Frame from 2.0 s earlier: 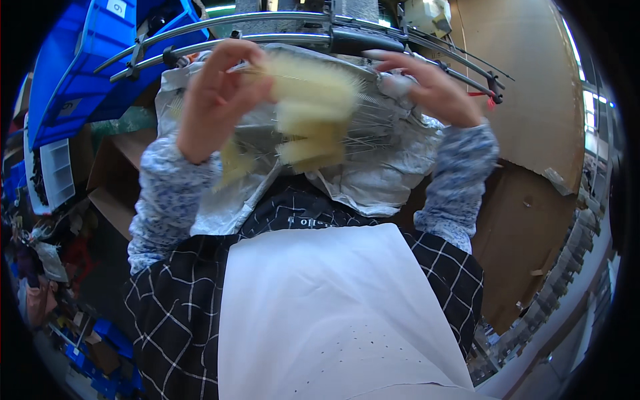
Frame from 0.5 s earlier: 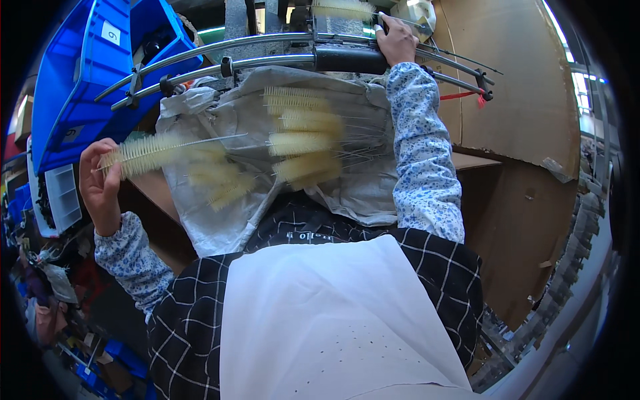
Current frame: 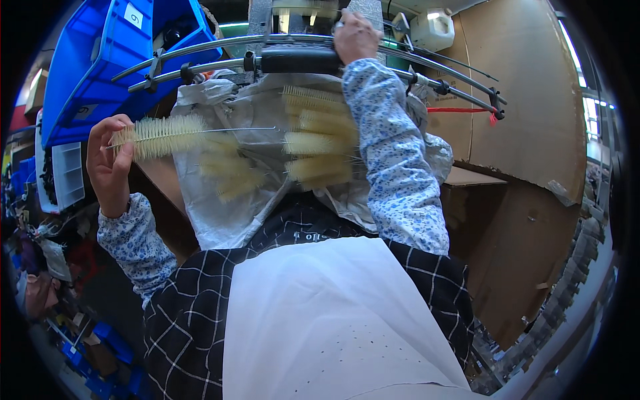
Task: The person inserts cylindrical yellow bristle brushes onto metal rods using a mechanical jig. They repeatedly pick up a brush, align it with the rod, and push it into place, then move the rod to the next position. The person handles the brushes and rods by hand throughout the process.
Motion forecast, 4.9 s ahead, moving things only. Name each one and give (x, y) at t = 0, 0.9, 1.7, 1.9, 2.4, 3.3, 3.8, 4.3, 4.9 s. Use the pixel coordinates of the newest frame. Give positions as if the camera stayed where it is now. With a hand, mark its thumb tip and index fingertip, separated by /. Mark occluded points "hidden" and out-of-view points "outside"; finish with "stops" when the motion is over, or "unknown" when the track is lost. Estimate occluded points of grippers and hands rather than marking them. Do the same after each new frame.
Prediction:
yellow bristle brush: (305, 5) (375, 21) (321, 155) stops
yellow bristle brush: (165, 136) (224, 129) (363, 23) (357, 20) (352, 11) (326, 11) (332, 11) (374, 20) (377, 19)
yellow bristle brush: (216, 145) (216, 145) (213, 141) (214, 143) (206, 149) (153, 144) (151, 134) (221, 110) (250, 111)
sliding jig carriage with black sleeve: (301, 60) (369, 67) (369, 67) (369, 67) (369, 67) (324, 61) (332, 61) (373, 67) (373, 67)
left hand: (127, 146)/(120, 122) (177, 126)/(176, 97) (215, 172)/(215, 147) (214, 175)/(217, 156) (180, 162)/(179, 143) (117, 167)/(107, 148) (109, 162)/(99, 143) (166, 111)/(164, 85) (197, 105)/(199, 82)
right hand: (341, 25)/(345, 13) (431, 40)/(425, 34) (380, 32)/(372, 17) (371, 28)/(365, 15) (361, 18)/(359, 13) (362, 29)/(365, 19) (370, 32)/(372, 20) (424, 40)/(415, 30) (434, 40)/(421, 29)

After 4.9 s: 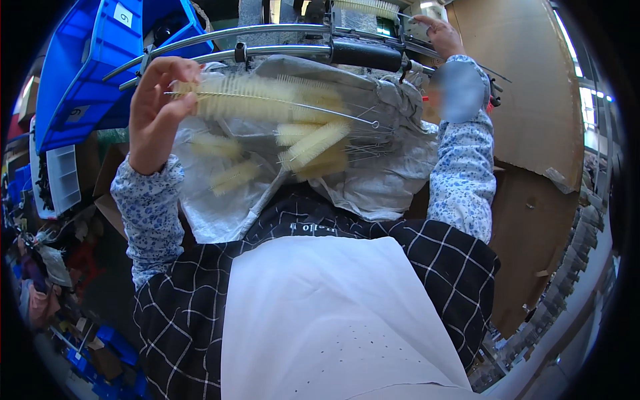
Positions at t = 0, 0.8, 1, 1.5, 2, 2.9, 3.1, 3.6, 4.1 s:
yellow bristle brush: (240, 98) (337, 77) (361, 20) (351, 9) (355, 6) outside outside (364, 8) hidden
yellow bristle brush: (215, 146) (215, 146) (215, 146) (215, 146) (223, 149) (152, 145) (148, 138) (221, 109) (296, 101)
bunch of yellow bristle brushes: (312, 127) (312, 127) (312, 127) (310, 169) (302, 159) stops
sliding jig carriage with black sleeve: (367, 55) (367, 55) (367, 55) (367, 55) (367, 55) (281, 50) (315, 50) (368, 55) (368, 55)
left hand: (187, 97)/(188, 73) (317, 81)/(309, 48) (341, 94)/(327, 44) (330, 183)/(338, 134) (225, 140)/(219, 112) (124, 158)/(127, 134) (113, 161)/(112, 136) (173, 121)/(175, 94) (283, 114)/(281, 75)
right hand: (427, 27)/(413, 16) (365, 93)/(354, 68) (378, 43)/(371, 27) (369, 21)/(361, 9) (378, 14)/outside (331, 13)/(332, 5) (356, 18)/(355, 8) (413, 22)/(409, 16) (322, 107)/(316, 85)

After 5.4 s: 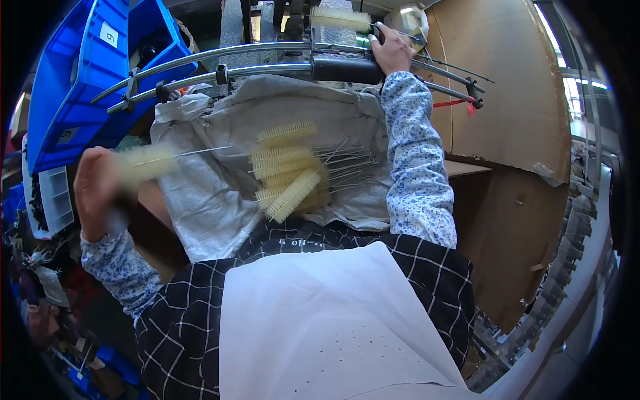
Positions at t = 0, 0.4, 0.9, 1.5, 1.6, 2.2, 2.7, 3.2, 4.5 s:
yellow bristle brush: (341, 19) (309, 16) (282, 15) (347, 25) (359, 34) (285, 133) stops
yellow bristle brush: (143, 164) (130, 175) (146, 157) (191, 135) (205, 130) (337, 24) (324, 22) (333, 18) (319, 18)
sliding jig carriage with black sleeve: (347, 68) (308, 65) (282, 68) (344, 69) (344, 69) (344, 69) (344, 69) (344, 69) (323, 68)
left hand: (118, 175)/(117, 155) (97, 191)/(94, 167) (104, 175)/(101, 149) (147, 142)/(150, 118) (164, 135)/(166, 112) (203, 153)/(193, 140) (201, 162)/(196, 153) stops
right hand: (373, 37)/(382, 22) (341, 33)/(343, 23) (323, 30)/(323, 23) (394, 37)/(390, 32) (406, 57)/(400, 50) (351, 36)/(353, 28) (341, 30)/(339, 20) (353, 30)/(364, 8) (360, 35)/(358, 24)

